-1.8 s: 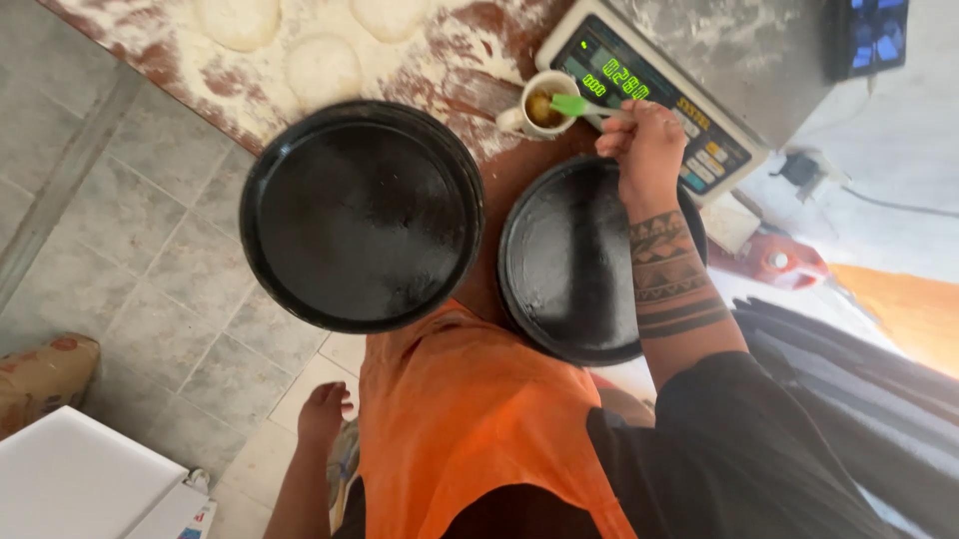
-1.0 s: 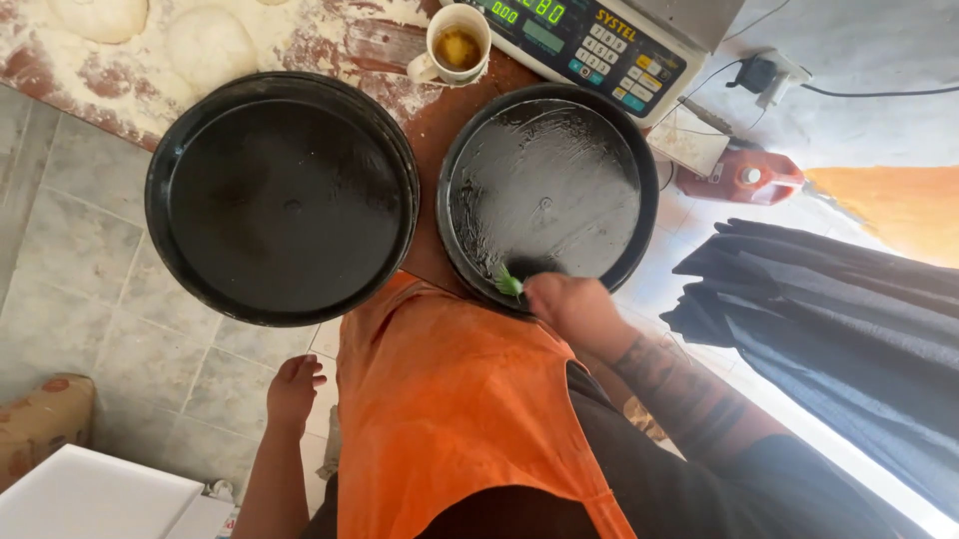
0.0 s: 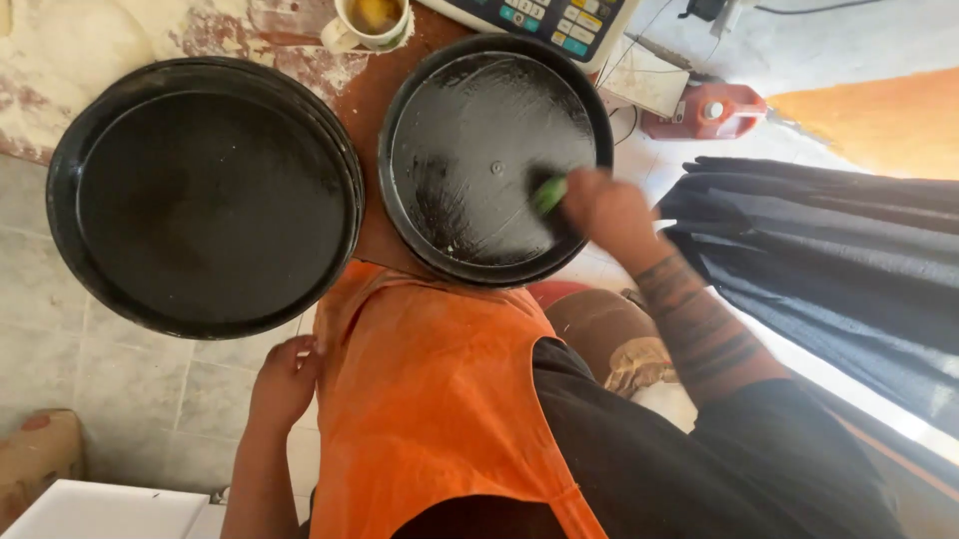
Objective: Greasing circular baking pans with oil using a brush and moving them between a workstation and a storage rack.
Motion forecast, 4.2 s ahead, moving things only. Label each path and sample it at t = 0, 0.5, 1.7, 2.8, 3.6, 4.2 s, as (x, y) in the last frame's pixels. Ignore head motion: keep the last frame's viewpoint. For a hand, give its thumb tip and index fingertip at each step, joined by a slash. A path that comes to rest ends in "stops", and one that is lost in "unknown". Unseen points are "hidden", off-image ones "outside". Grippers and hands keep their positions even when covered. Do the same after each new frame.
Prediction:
green silicone basting brush: (556, 192) (571, 102) (669, 201) (475, 120) (377, 12) outside
round black baking pan: (496, 162) (496, 162) (507, 178) (217, 227) (211, 219) (211, 219)
left hand: (316, 349)/(313, 342) (378, 303)/(379, 284) (419, 230)/(424, 231) (187, 339)/(192, 345) (248, 403)/(265, 406) (251, 393)/(268, 392)
right hand: (579, 196)/(582, 192) (583, 95)/(592, 97) (733, 221)/(709, 222) (542, 102)/(519, 113) outside outside

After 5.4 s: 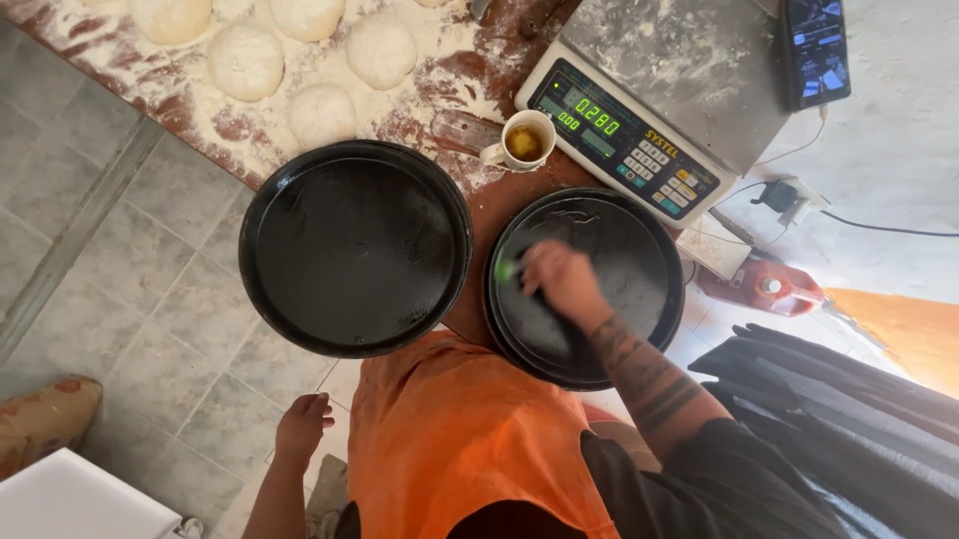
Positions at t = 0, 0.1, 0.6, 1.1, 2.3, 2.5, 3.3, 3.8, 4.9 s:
green silicone basting brush: (514, 269) (509, 287) (589, 357) (534, 349) (527, 271) (615, 260) (655, 290) (611, 356) (504, 278)
left hand: (322, 396)/(327, 400) (318, 394)/(325, 397) (328, 401)/(335, 407) (320, 402)/(320, 407) (331, 395)/(329, 400) (332, 399)/(335, 406) (332, 394)/(336, 402) (335, 391)/(332, 396) (356, 386)/(353, 389)
right hand: (545, 253)/(530, 288) (522, 276)/(517, 288) (602, 349)/(601, 349) (545, 335)/(544, 346) (527, 302)/(531, 300) (636, 279)/(630, 259) (667, 274)/(677, 286) (614, 351)/(613, 343) (521, 271)/(514, 285)

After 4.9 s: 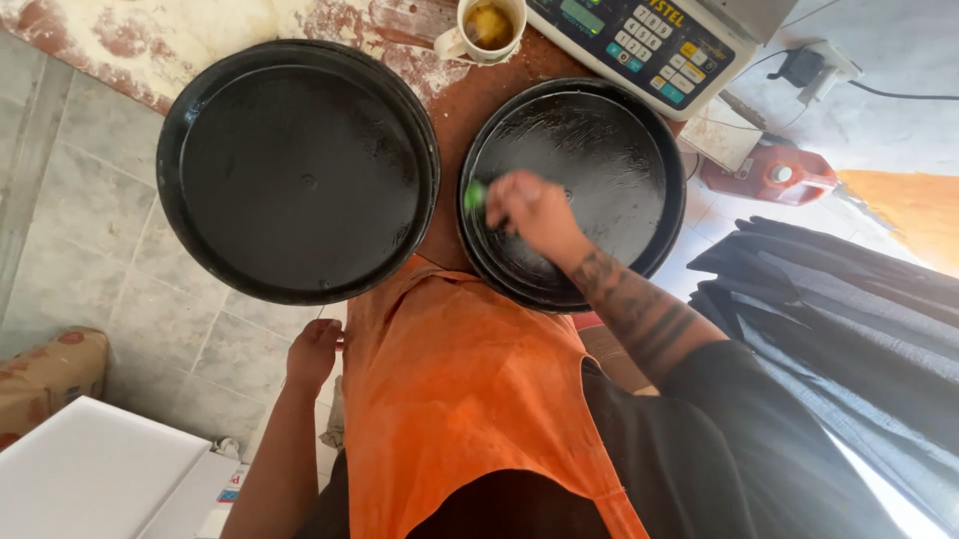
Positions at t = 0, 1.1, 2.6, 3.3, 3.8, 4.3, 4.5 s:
green silicone basting brush: (481, 196) (529, 261) (525, 31) (502, 4) (495, 34) (513, 45) (510, 53)
round black baking pan: (572, 193) (579, 193) (295, 187) (297, 180) stops
white mug of oil: (490, 24) (490, 24) (490, 24) (490, 24) (487, 20) (502, 51) (503, 52)
left hand: (339, 324)/(338, 326) (482, 236)/(457, 236) (251, 285)/(257, 299) (285, 369)/(298, 380) (284, 350)/(296, 354) (297, 361)/(308, 365) (297, 355)/(307, 357)
right hand: (500, 187)/(494, 203) (536, 262)/(534, 259) (534, 27)/(540, 29) outside (509, 23)/(528, 31) (532, 23)/(535, 31) (526, 33)/(532, 55)

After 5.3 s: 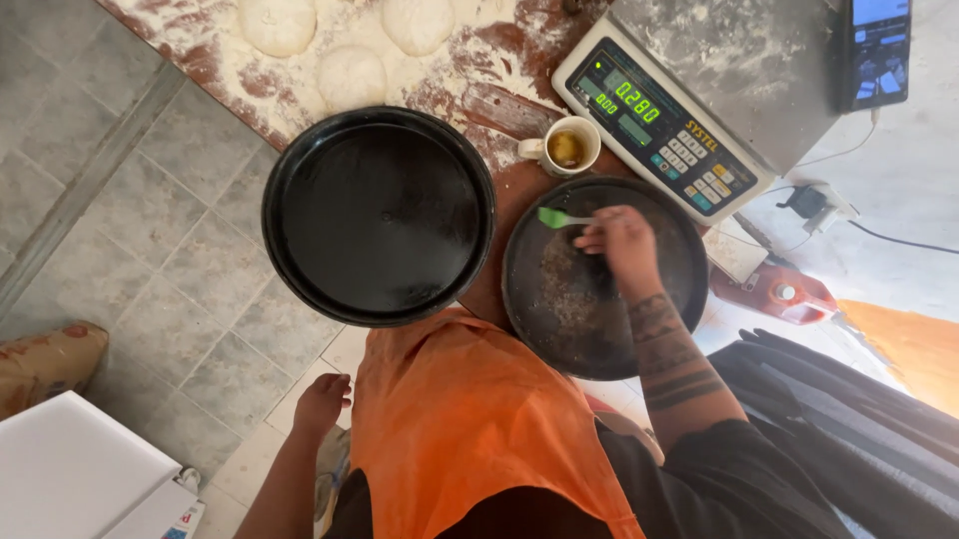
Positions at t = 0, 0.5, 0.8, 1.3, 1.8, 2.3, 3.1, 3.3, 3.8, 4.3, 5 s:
green silicone basting brush: (571, 220) (636, 202) (560, 348) (557, 347) (577, 147) (601, 157) (631, 349) (641, 336) (693, 295) (566, 290) (631, 198)
left hand: (348, 379)/(346, 382) (349, 375)/(349, 377) (349, 375)/(347, 378) (340, 377)/(339, 379) (334, 373)/(341, 379) (343, 374)/(341, 379) (355, 349)/(353, 351) (354, 361)/(350, 366) (356, 367)/(353, 371) (349, 363)/(348, 367) (349, 372)/(347, 374)
right hand: (605, 219)/(596, 216) (647, 213)/(641, 208) (569, 345)/(568, 345) (571, 339)/(569, 347) (588, 138)/(589, 146) (645, 155)/(633, 156) (622, 369)/(624, 367) (666, 351)/(672, 356) (703, 303)/(714, 305) (566, 328)/(570, 322) (643, 207)/(649, 215)

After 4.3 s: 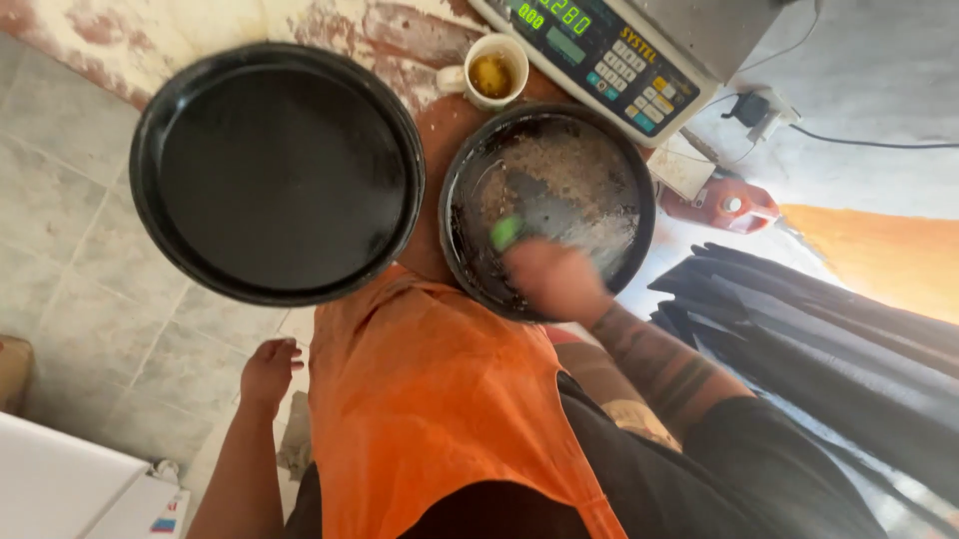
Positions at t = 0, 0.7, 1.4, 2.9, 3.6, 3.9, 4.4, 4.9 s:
green silicone basting brush: (509, 235) (569, 125) (525, 271) (547, 145) (493, 213) (466, 245) (756, 239) (569, 135)
worn round baking pan with brown patches: (547, 211) (547, 211) (547, 211) (547, 211) (546, 211) (547, 213) (439, 253) (269, 199)
left hand: (290, 342)/(291, 345) (291, 351)/(291, 352) (304, 349)/(303, 352) (319, 348)/(320, 339) (462, 269)/(440, 257) (459, 252)/(444, 265) (307, 305)/(310, 284) (204, 304)/(205, 317)
right hand: (513, 275)/(518, 268) (583, 134)/(589, 142) (537, 261)/(533, 267) (569, 155)/(574, 169) (627, 177)/(640, 180) (475, 263)/(480, 259) (803, 279)/(751, 283) (605, 141)/(604, 146)

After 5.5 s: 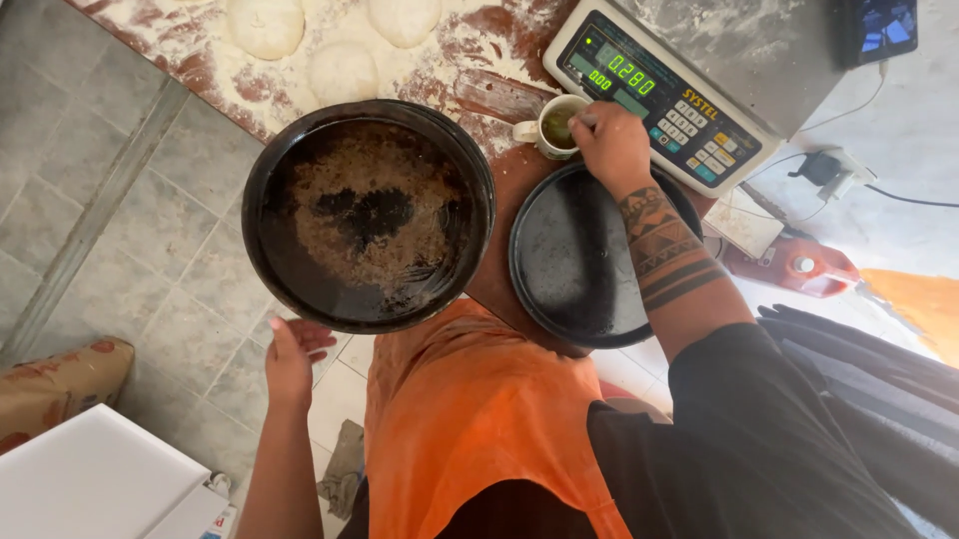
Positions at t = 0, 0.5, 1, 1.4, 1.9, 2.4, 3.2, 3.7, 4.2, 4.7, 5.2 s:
green silicone basting brush: (575, 126) (604, 130) (566, 291) (540, 231) (541, 229) (572, 320) (563, 233) (570, 287) (671, 282) (686, 266) (567, 330)
left hand: (270, 318)/(320, 328) (347, 361)/(349, 365) (347, 378)/(349, 381) (352, 382)/(353, 384) (353, 395)/(354, 396) (359, 391)/(361, 394) (356, 376)/(357, 379) (358, 375)/(359, 378) (358, 368)/(354, 366) (347, 377)/(335, 370) (391, 358)/(391, 350)
right hand: (576, 120)/(582, 135) (635, 136)/(632, 144) (593, 262)/(585, 268) (573, 211)/(563, 230) (559, 221)/(560, 231) (581, 318)/(576, 315) (575, 243)/(578, 242) (580, 292)/(595, 291) (676, 281)/(696, 283) (696, 265)/(710, 264) (578, 341)/(579, 337)

